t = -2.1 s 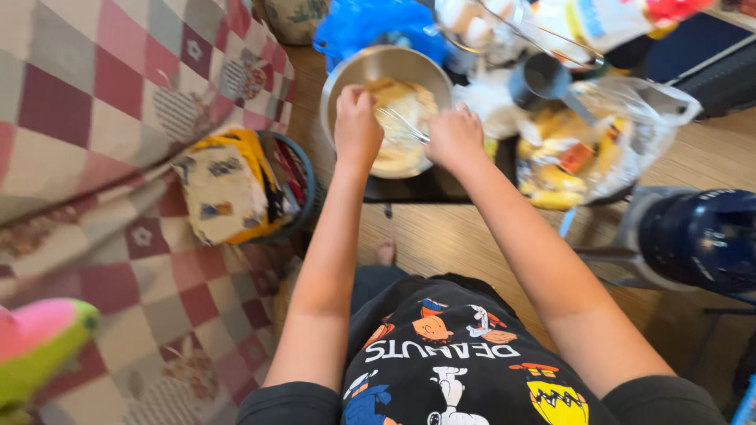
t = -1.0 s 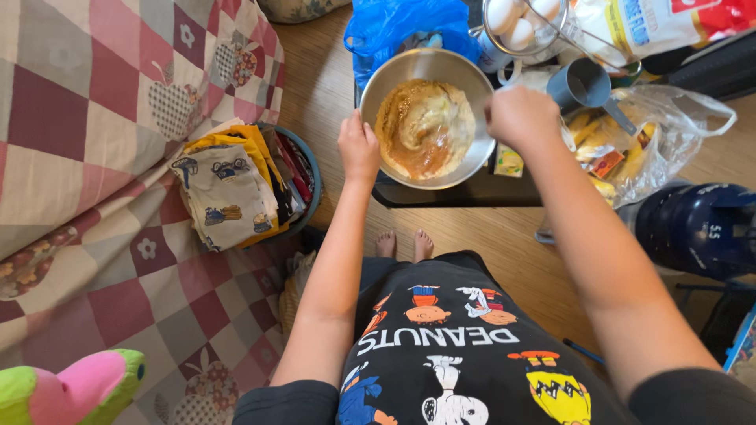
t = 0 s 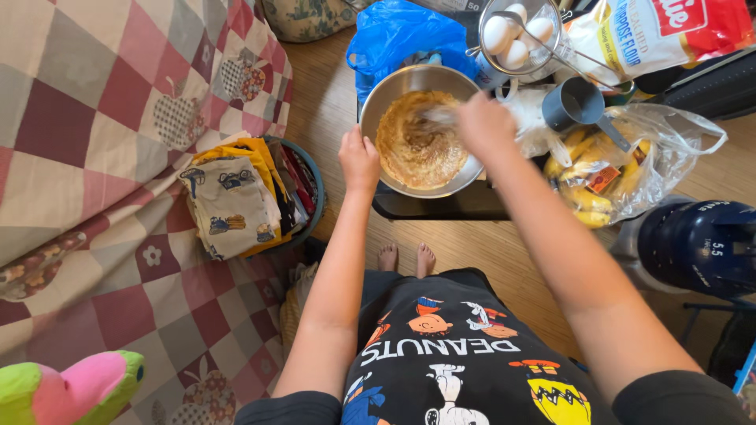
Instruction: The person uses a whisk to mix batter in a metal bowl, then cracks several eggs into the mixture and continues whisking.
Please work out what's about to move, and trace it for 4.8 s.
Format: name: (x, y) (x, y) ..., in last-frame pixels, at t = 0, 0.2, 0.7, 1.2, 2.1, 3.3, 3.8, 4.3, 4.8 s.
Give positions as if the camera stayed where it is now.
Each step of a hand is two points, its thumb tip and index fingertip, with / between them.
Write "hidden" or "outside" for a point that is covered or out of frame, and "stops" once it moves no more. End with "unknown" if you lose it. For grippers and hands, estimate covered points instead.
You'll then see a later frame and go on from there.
metal wire whisk: (456, 117) (473, 123) (452, 148) (465, 130) (443, 159) (458, 151) (425, 159) (439, 132) (474, 145)
right hand: (464, 110)/(479, 108) (494, 133)/(487, 130) (467, 142)/(467, 141) (481, 127)/(480, 126) (458, 162)/(461, 161) (467, 154)/(460, 153) (433, 167)/(436, 167) (452, 140)/(450, 140) (493, 150)/(491, 151)

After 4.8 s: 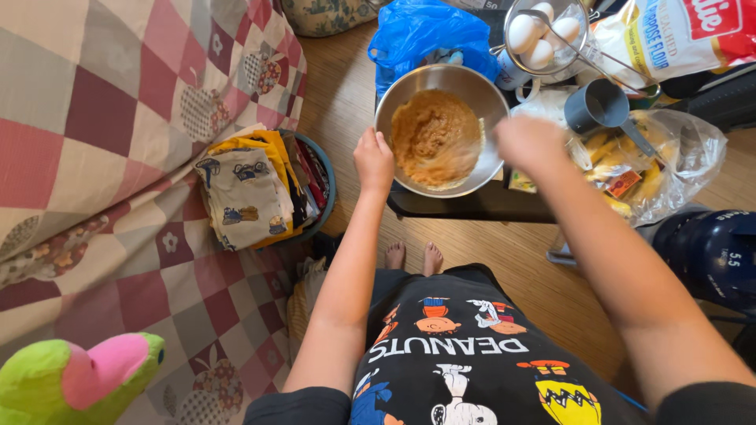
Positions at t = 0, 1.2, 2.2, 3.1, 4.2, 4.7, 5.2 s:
metal wire whisk: (487, 144) (471, 117) (489, 132) (465, 117) (468, 100) (459, 113) (470, 129)
left hand: (379, 132)/(376, 127) (382, 132)/(378, 126) (379, 134)/(375, 128) (381, 129)/(376, 124) (380, 146)/(375, 141) stops
right hand: (506, 150)/(504, 151) (486, 123)/(487, 115) (503, 136)/(508, 137) (483, 123)/(479, 117) (505, 61)/(497, 99) (492, 61)/(490, 92) (501, 67)/(486, 77)

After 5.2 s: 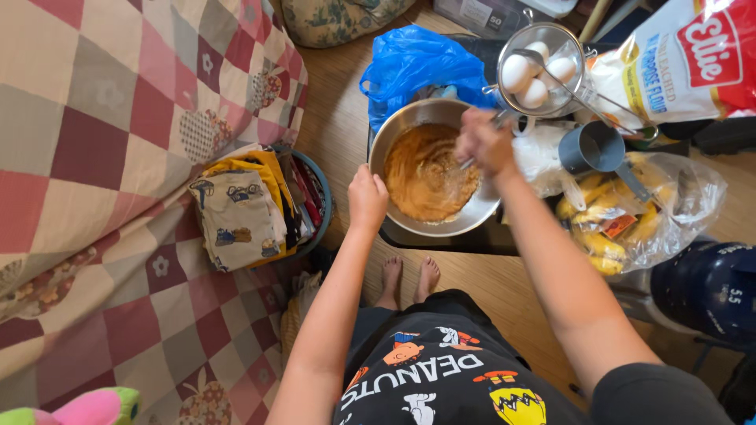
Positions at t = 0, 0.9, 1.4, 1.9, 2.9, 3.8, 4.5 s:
metal mixing bowl: (437, 166) (444, 164) (443, 162) (444, 156) stops
metal wire whisk: (470, 158) (459, 189) (454, 195) (461, 184) (474, 159) (441, 133) (494, 169)
left hand: (375, 175)/(372, 169) (382, 172)/(376, 165) (381, 171)/(375, 165) (383, 168)/(376, 160) (385, 170)/(380, 163) (386, 162)/(386, 168) (384, 163)/(383, 158)
right hand: (502, 99)/(486, 108) (463, 186)/(461, 183) (450, 189)/(449, 185) (460, 181)/(460, 177) (471, 166)/(468, 162) (440, 137)/(436, 129) (491, 157)/(490, 158)

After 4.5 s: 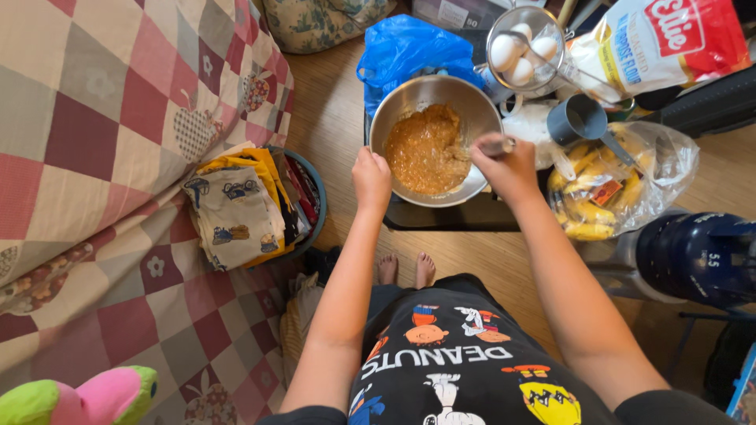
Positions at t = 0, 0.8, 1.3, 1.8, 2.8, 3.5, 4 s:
metal wire whisk: (478, 151) (463, 158) (459, 161) (451, 159) (446, 164) (439, 185) (438, 181)
right hand: (475, 139)/(474, 141) (460, 173)/(456, 167) (448, 180)/(443, 176) (450, 175)/(445, 171) (451, 176)/(446, 170) (445, 185)/(441, 181) (444, 176)/(441, 173)

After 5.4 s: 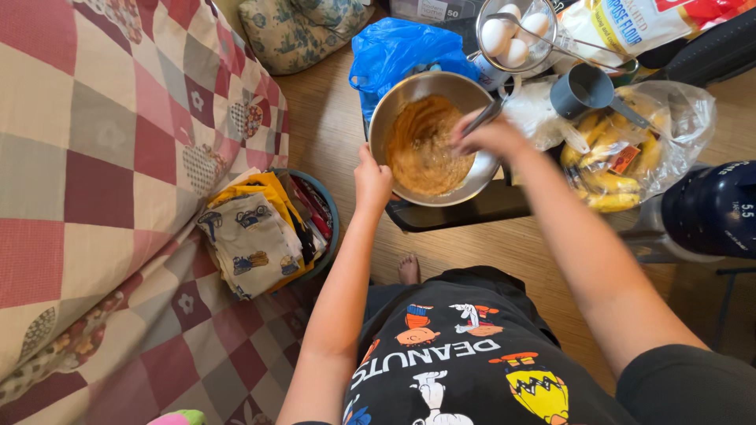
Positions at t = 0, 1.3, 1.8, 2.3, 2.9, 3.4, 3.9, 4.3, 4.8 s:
metal wire whisk: (462, 133) (480, 108) (475, 103) (466, 101) (443, 132) (449, 140) (443, 135) (472, 108) (467, 111)
right hand: (467, 130)/(467, 124) (463, 128)/(465, 118) (462, 126)/(461, 118) (453, 121)/(451, 118) (446, 142)/(447, 136) (458, 144)/(460, 135) (447, 139)/(448, 130) (458, 108)/(455, 103) (456, 122)/(452, 112)

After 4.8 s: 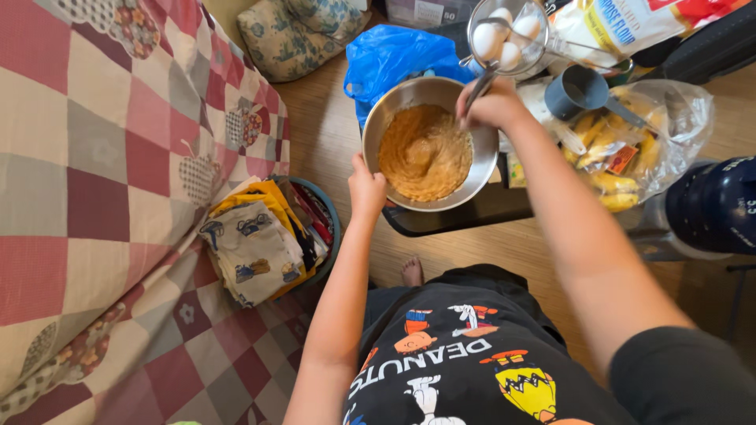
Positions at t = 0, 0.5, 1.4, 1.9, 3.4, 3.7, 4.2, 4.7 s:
metal wire whisk: (464, 117) (469, 110) (458, 148) (465, 141) (498, 107) (485, 122) (456, 143) (472, 123)
left hand: (375, 176)/(368, 155) (373, 175)/(366, 155) (377, 175)/(370, 154) (377, 175)/(368, 154) (382, 170)/(373, 150) (378, 177)/(369, 157) (392, 199)/(375, 177) (393, 197)/(370, 168)
right hand: (453, 128)/(449, 119) (453, 128)/(451, 117) (467, 141)/(463, 134) (472, 130)/(468, 129) (489, 121)/(497, 105) (486, 119)/(485, 118) (456, 117)/(458, 115) (490, 66)/(489, 99)

